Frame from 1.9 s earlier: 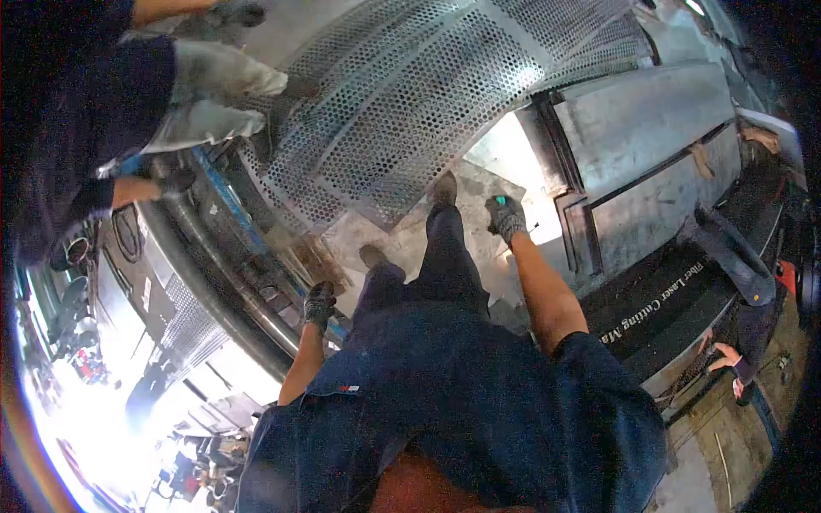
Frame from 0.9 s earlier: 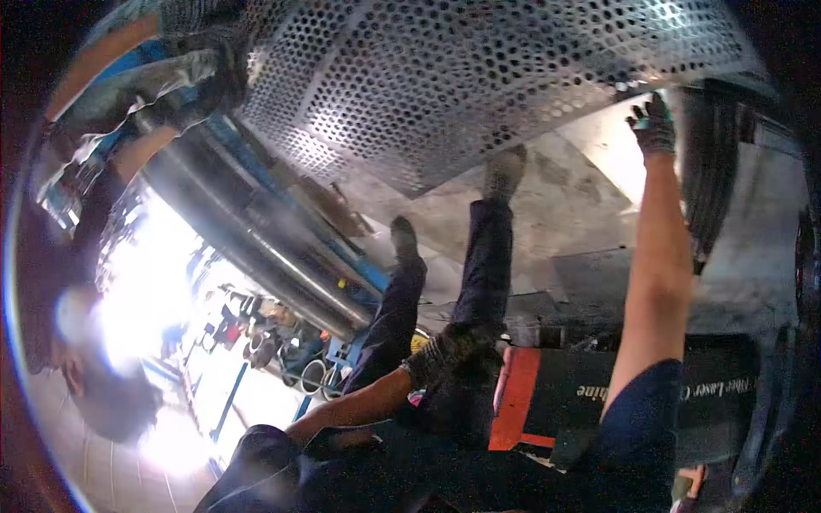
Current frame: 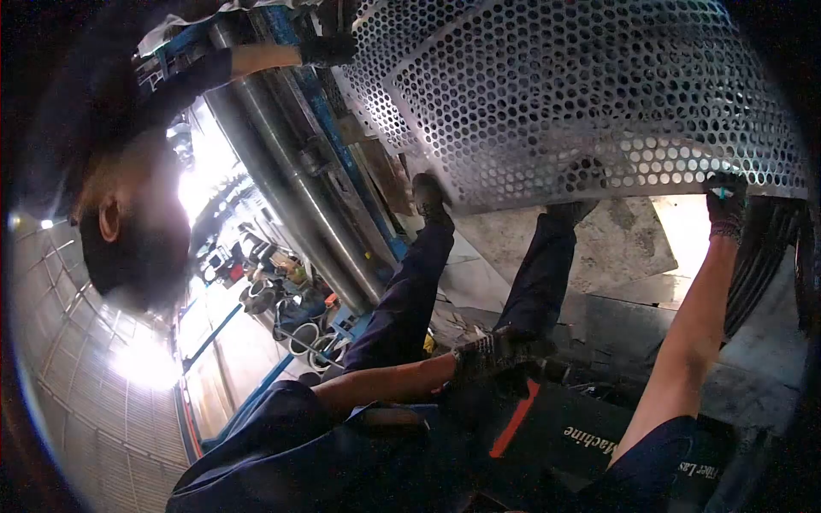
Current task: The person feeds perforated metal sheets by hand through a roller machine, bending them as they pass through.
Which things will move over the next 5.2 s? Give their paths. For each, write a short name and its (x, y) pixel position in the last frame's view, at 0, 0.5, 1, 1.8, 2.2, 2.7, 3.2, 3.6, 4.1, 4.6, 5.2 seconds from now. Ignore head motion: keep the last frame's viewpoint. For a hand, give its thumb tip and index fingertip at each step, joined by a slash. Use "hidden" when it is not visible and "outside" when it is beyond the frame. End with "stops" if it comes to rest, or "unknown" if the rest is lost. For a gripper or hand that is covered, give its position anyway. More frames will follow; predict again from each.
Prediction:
long perforated metal sheet: (629, 103) (692, 69) (579, 47) (426, 109) (371, 97) (414, 96) (528, 58) (543, 29) (536, 81) (500, 90) (537, 77)
teal paint marker: (722, 192) (693, 201) (598, 219) (507, 215) (412, 181) (432, 169) (540, 142) (649, 135) (566, 258) (516, 256) (568, 211)
left hand: (522, 357)/(539, 347) (529, 358)/(543, 351) (481, 366)/(503, 359) (370, 302)/(388, 300) (339, 285)/(353, 280) (334, 283)/(346, 278) (358, 297)/(373, 293) (392, 298)/(396, 292) (379, 293)/(393, 294) (370, 299)/(379, 300) (362, 298)/(373, 298)
right hand: (736, 178)/(729, 173) (716, 183)/(705, 167) (574, 198)/(578, 176) (502, 185)/(494, 186) (407, 160)/(403, 162) (425, 149)/(422, 151) (538, 118)/(526, 116) (656, 114)/(650, 114) (587, 233)/(574, 229) (530, 235)/(516, 232) (561, 189)/(558, 183)

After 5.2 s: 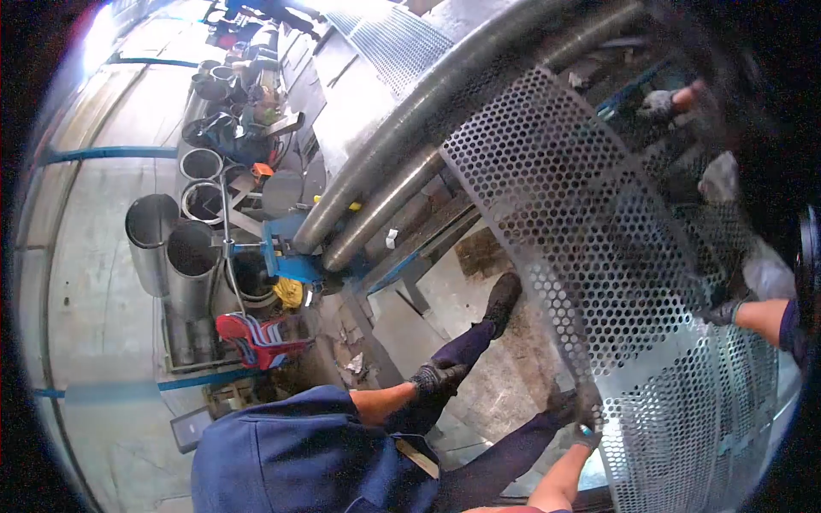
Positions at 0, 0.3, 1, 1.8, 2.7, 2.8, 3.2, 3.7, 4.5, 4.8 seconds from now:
long perforated metal sheet: (641, 353) (652, 358) (654, 359) (654, 366) stops
teal paint marker: (586, 431) (590, 397) (572, 472) hidden (296, 406) (287, 387) (314, 388) (409, 449) (567, 475) (553, 443)
left hand: (465, 367)/(462, 370) (456, 343)/(458, 346) (336, 378)/(345, 374) (317, 353)/(332, 346) (278, 367)/(308, 363) (275, 385)/(304, 380) (294, 400)/(323, 394) (381, 428)/(396, 425) (359, 348)/(367, 348) (317, 328)/(331, 328)
right hand: (599, 422)/(596, 414) (589, 386)/(593, 381) (566, 462)/(568, 450) outside (277, 381)/(315, 366) (266, 365)/(304, 348) (297, 373)/(317, 356) (381, 444)/(402, 441) (564, 464)/(554, 472) (547, 429)/(545, 440)

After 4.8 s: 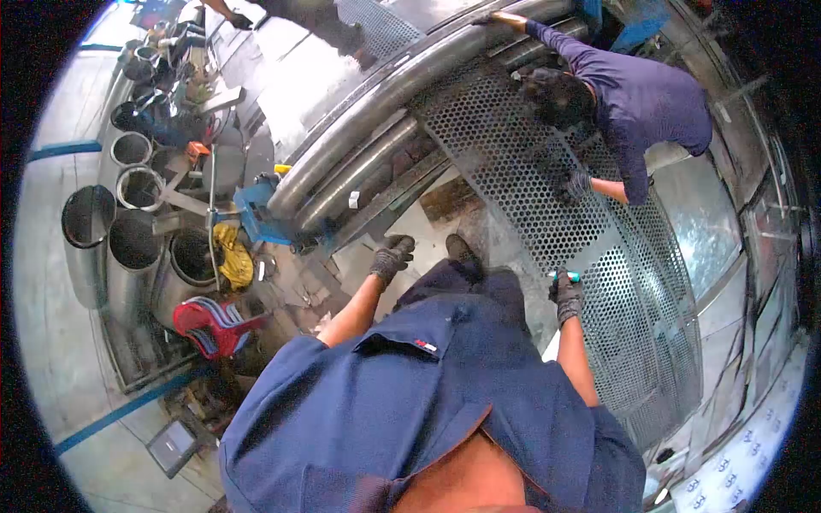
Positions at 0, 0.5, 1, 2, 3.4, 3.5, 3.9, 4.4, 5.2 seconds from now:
teal paint marker: (567, 276) (541, 217) (539, 148) (593, 278) (589, 231) (589, 227) (585, 230) (579, 216) (534, 274)
left hand: (411, 240)/(412, 242) (369, 272)/(371, 273) (356, 191)/(351, 195) (459, 268)/(457, 268) (471, 284)/(467, 286) (476, 284)/(472, 285) (461, 290)/(460, 292) (471, 284)/(460, 288) (517, 282)/(514, 277)
right hand: (563, 268)/(561, 277) (526, 216)/(536, 226) (531, 146)/(536, 149) (588, 268)/(585, 275) (586, 223)/(586, 227) (586, 219)/(588, 225) (581, 222)/(581, 226) (574, 209)/(575, 214) (526, 274)/(527, 279)

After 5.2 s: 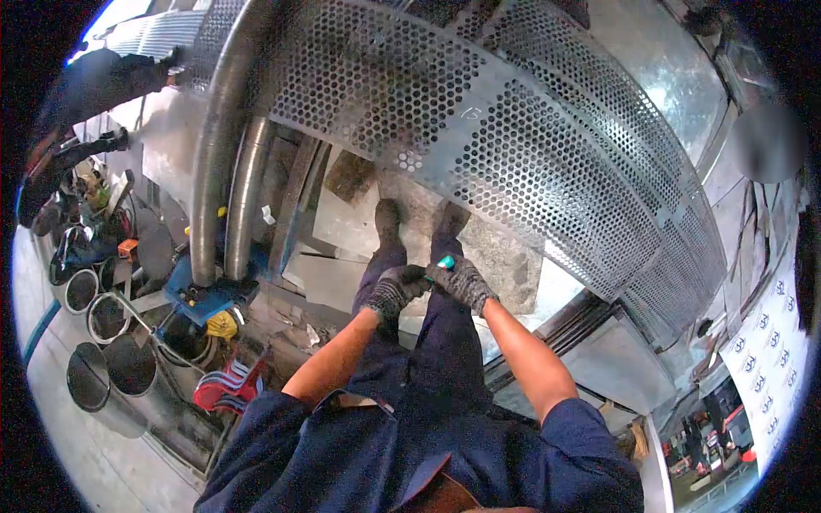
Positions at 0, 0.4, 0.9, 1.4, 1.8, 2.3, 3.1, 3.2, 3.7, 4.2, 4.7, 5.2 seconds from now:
teal paint marker: (444, 263) (441, 311) (368, 341) (391, 339) (405, 338) (450, 370) (453, 373) (456, 371) (455, 363) (459, 367) (468, 357) (476, 376)
left hand: (427, 281)/(424, 271) (416, 324)/(418, 322) (267, 334)/(276, 327) (248, 329)/(251, 324) (250, 325)/(257, 317) (268, 324)/(273, 319) (282, 326)/(288, 322) (286, 323)/(290, 318) (294, 309)/(296, 302) (302, 300)/(305, 294) (307, 306)/(310, 300) (319, 338)/(323, 331)
right hand: (430, 271)/(438, 271) (445, 307)/(434, 303) (365, 340)/(362, 334) (438, 319)/(438, 318) (387, 315)/(392, 315) (437, 360)/(437, 360) (440, 367)/(441, 362) (441, 367)/(443, 361) (444, 359)/(444, 356) (449, 367)/(450, 362) (455, 358)/(462, 349) (463, 373)/(463, 368)

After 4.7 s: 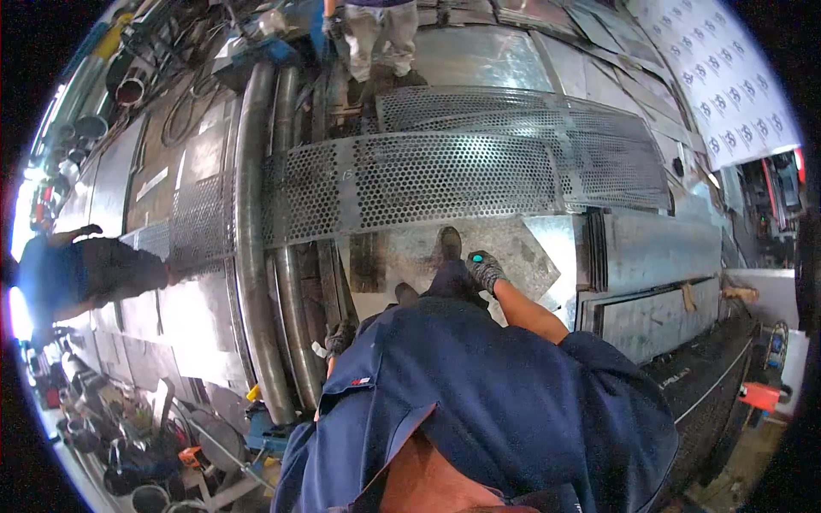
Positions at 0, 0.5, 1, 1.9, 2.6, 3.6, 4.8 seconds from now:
teal paint marker: (477, 258) (485, 250) (488, 242) (492, 237) (495, 241) (493, 239) (560, 251)
left hand: (345, 321)/(347, 322) (359, 319)/(362, 320) (362, 316)/(366, 317) (363, 314)/(368, 316) (361, 315)/(366, 318) (368, 323)/(371, 325) (445, 318)/(443, 320)
right hand: (467, 264)/(470, 260) (474, 255)/(474, 257) (476, 249)/(476, 244) (481, 244)/(485, 245) (481, 248)/(486, 251) (483, 247)/(485, 248) (551, 256)/(551, 259)

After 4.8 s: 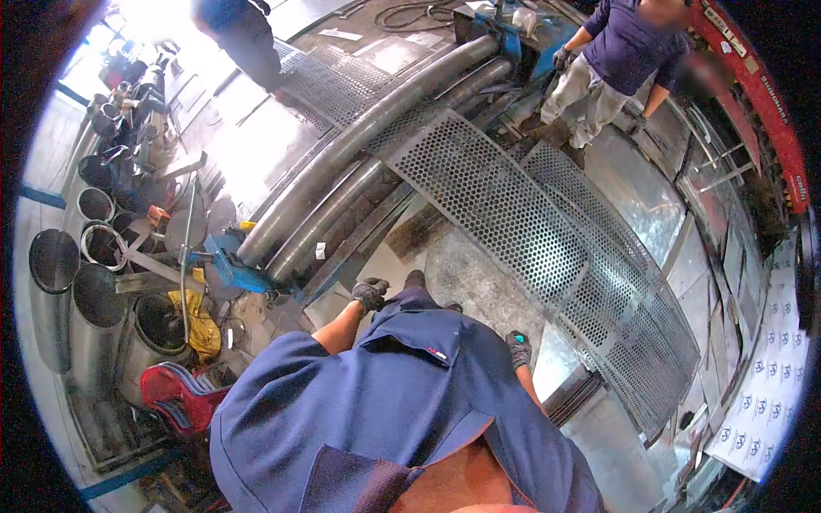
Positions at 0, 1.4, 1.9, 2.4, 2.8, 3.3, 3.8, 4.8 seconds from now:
teal paint marker: (520, 339) (527, 343) (532, 344) (541, 350) (547, 348) (548, 349) (549, 354) (551, 363)
left hand: (387, 282)/(386, 284) (407, 296)/(403, 291) (415, 301)/(412, 299) (433, 304)/(428, 304) (441, 309)/(435, 308) (448, 315)/(441, 313) (450, 317)/(443, 314) (461, 308)/(454, 306)
right hand: (509, 333)/(507, 337) (521, 339)/(516, 342) (526, 341)/(522, 344) (532, 347)/(530, 351) (537, 345)/(536, 349) (538, 349)/(537, 354) (538, 353)/(538, 355) (541, 361)/(539, 361)

